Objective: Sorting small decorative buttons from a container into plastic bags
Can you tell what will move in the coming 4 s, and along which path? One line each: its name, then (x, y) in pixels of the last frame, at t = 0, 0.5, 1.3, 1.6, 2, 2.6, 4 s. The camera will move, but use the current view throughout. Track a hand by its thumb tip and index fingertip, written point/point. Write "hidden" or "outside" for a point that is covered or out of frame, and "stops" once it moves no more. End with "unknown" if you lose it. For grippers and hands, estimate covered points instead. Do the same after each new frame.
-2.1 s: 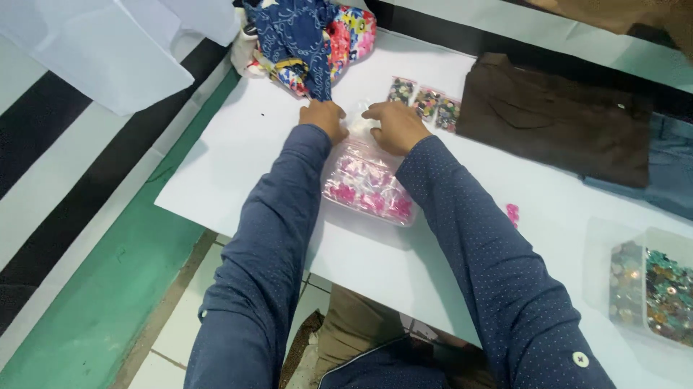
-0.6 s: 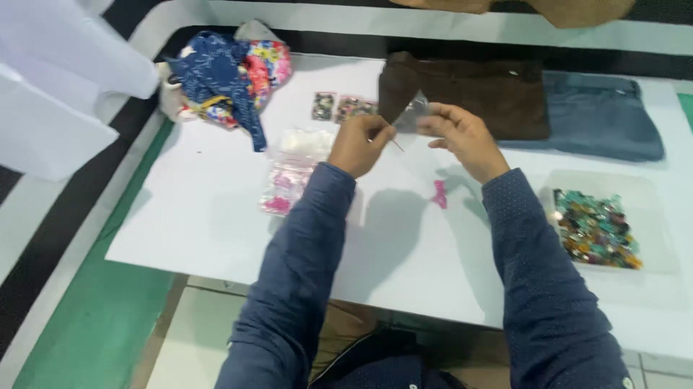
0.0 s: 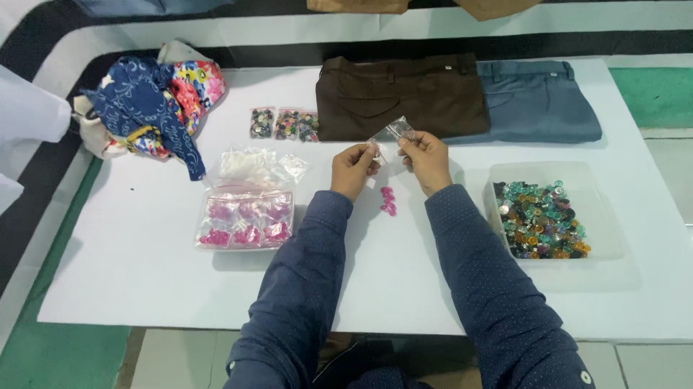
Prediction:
small clear zip bag: (390, 136) (375, 140) (371, 144) (365, 141) (378, 147) (387, 143) (375, 145)
left hand: (374, 150)/(377, 150) (375, 146)/(374, 149) (377, 151)/(380, 143) (377, 151)/(377, 146) (375, 156)/(379, 139) (389, 163)/(390, 134) (385, 154)/(372, 127)
right hand: (399, 141)/(403, 136) (377, 160)/(374, 144) (384, 154)/(380, 144) (383, 161)/(381, 135) (389, 148)/(382, 144) (394, 149)/(391, 145) (394, 182)/(390, 176)

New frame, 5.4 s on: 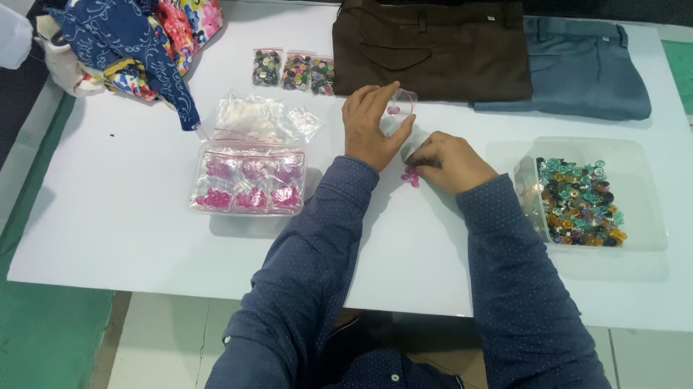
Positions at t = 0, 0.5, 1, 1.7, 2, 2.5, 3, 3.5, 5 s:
small clear zip bag: (398, 107) (417, 113) (405, 104) (410, 111) (411, 112) (410, 112) (428, 130) (405, 112) (432, 128)
bunch of pink buttons: (410, 176) (410, 176) (410, 176) (413, 175) (414, 175) (416, 174) (416, 139) (394, 123) (419, 136)
left hand: (413, 117)/(399, 85) (431, 126)/(416, 90) (417, 114)/(401, 82) (422, 118)/(408, 86) (424, 120)/(409, 88) (422, 119)/(407, 87) (449, 143)/(439, 107) (424, 120)/(406, 88) (422, 147)/(424, 114)
right hand: (416, 171)/(408, 161) (439, 118)/(437, 109) (434, 136)/(432, 124) (404, 178)/(405, 171) (406, 178)/(408, 173) (409, 161)/(412, 154) (443, 119)/(442, 113) (403, 188)/(409, 172) (455, 126)/(450, 128)

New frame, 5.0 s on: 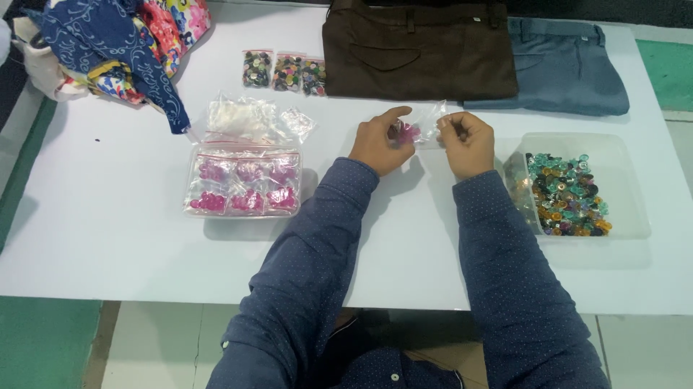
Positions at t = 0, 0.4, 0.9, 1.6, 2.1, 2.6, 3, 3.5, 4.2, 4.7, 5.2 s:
small clear zip bag: (419, 125) (416, 136) (414, 123) (397, 160) (284, 146) (281, 159) stops
bunch of pink buttons: (407, 133) hidden hidden (398, 170) (281, 148) (279, 161) stops
left hand: (411, 144)/(411, 111) (403, 129)/(410, 126) (399, 123)/(399, 114) (373, 170)/(360, 126) (293, 207)/(270, 186) (307, 224)/(263, 195) (379, 238)/(362, 198) (441, 218)/(437, 192) (575, 224)/(558, 211) (560, 214)/(548, 193) (555, 216)/(544, 204)
right hand: (442, 122)/(437, 125) (426, 128)/(422, 131) (404, 143)/(407, 121) (383, 156)/(381, 137) (263, 171)/(252, 137) (292, 184)/(269, 159) (371, 169)/(381, 131) (479, 236)/(488, 206) (591, 211)/(577, 221) (630, 192)/(612, 171) (582, 188)/(576, 179)

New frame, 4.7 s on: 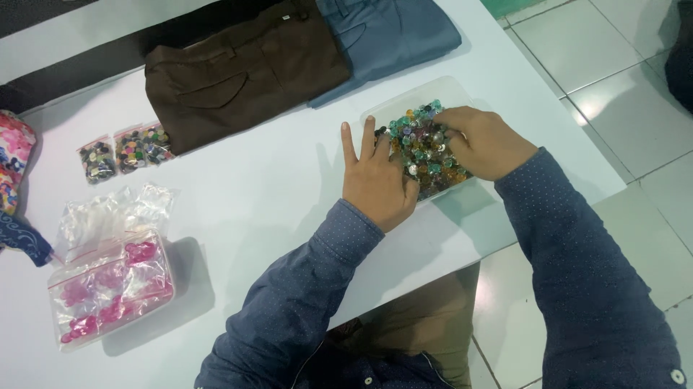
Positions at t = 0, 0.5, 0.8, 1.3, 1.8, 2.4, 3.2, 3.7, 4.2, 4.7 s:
pink button: hidden hidden hidden hidden hidden hidden (345, 153) (270, 179) (266, 180) (262, 184)
pink button: hidden hidden hidden hidden hidden hidden (356, 148) (273, 178) (270, 179) (267, 182)
left hand: (406, 182)/(396, 162) (405, 185)/(399, 174) (402, 157)/(405, 141) (397, 144)/(399, 134) (394, 151)/(401, 143) (397, 153)/(401, 142) (347, 159)/(347, 145) (266, 185)/(268, 176) (261, 187)/(259, 175) (260, 189)/(258, 177)
right hand: (453, 134)/(437, 118) (427, 143)/(421, 135) (430, 129)/(425, 120) (420, 144)/(409, 122) (440, 153)/(427, 139) (423, 158)/(415, 144) (358, 159)/(353, 146) (268, 186)/(265, 178) (269, 183)/(263, 177) (263, 187)/(261, 177)

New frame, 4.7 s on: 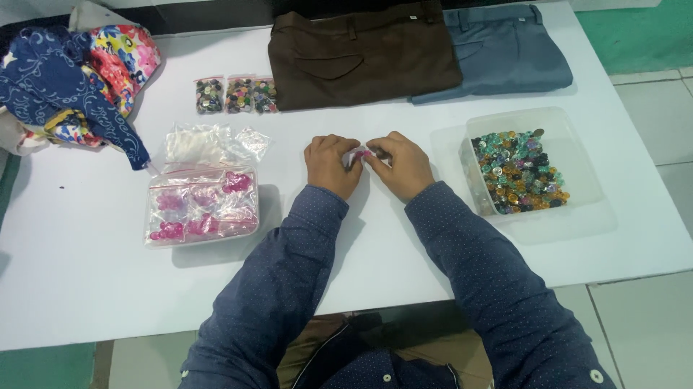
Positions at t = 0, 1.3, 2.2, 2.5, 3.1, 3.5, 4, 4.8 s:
left hand: (356, 160)/(358, 148) (479, 182)/(496, 180) (499, 173)/(516, 155) (499, 166)/(516, 142) (502, 166)/(495, 166) (482, 143)/(491, 137) (483, 145)/(486, 145) (515, 148)/(521, 140)
right hand: (369, 157)/(368, 147) (545, 193)/(520, 196) (554, 181)/(535, 138) (547, 173)/(528, 136) (565, 166)/(552, 162) (537, 167)/(523, 158) (520, 153)/(516, 149) (532, 144)/(527, 130)

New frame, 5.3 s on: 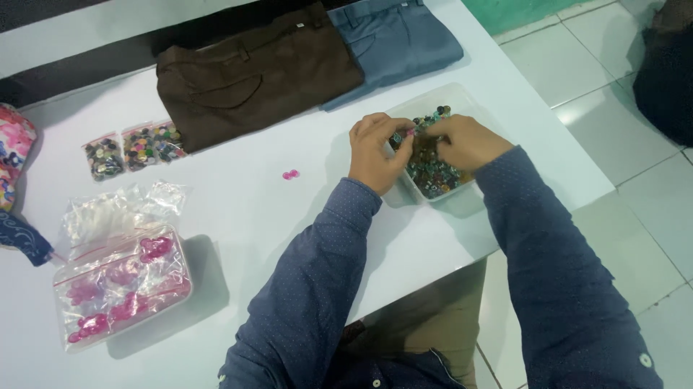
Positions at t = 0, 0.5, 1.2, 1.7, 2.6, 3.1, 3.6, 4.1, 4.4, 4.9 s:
pink button: (412, 132) (413, 133) (410, 133) (411, 134) (366, 158) (285, 193) (282, 189) (284, 191) (297, 192) (296, 192)
pink button: hidden hidden hidden hidden (375, 154) (298, 186) (288, 189) (294, 191) (297, 192) (304, 192)
left hand: (410, 137)/(414, 127) (410, 135)/(415, 128) (409, 137)/(413, 130) (408, 136)/(411, 128) (372, 160)/(373, 148) (293, 197)/(291, 189) (287, 199)/(285, 190) (285, 193)/(285, 184) (296, 195)/(298, 188) (376, 199)/(388, 179)
right hand: (438, 144)/(423, 135) (452, 163)/(440, 164) (449, 153)/(443, 155) (439, 137)/(432, 129) (381, 158)/(371, 148) (304, 188)/(301, 182) (296, 191)/(293, 184) (305, 198)/(300, 190) (335, 231)/(323, 219) (452, 181)/(449, 186)

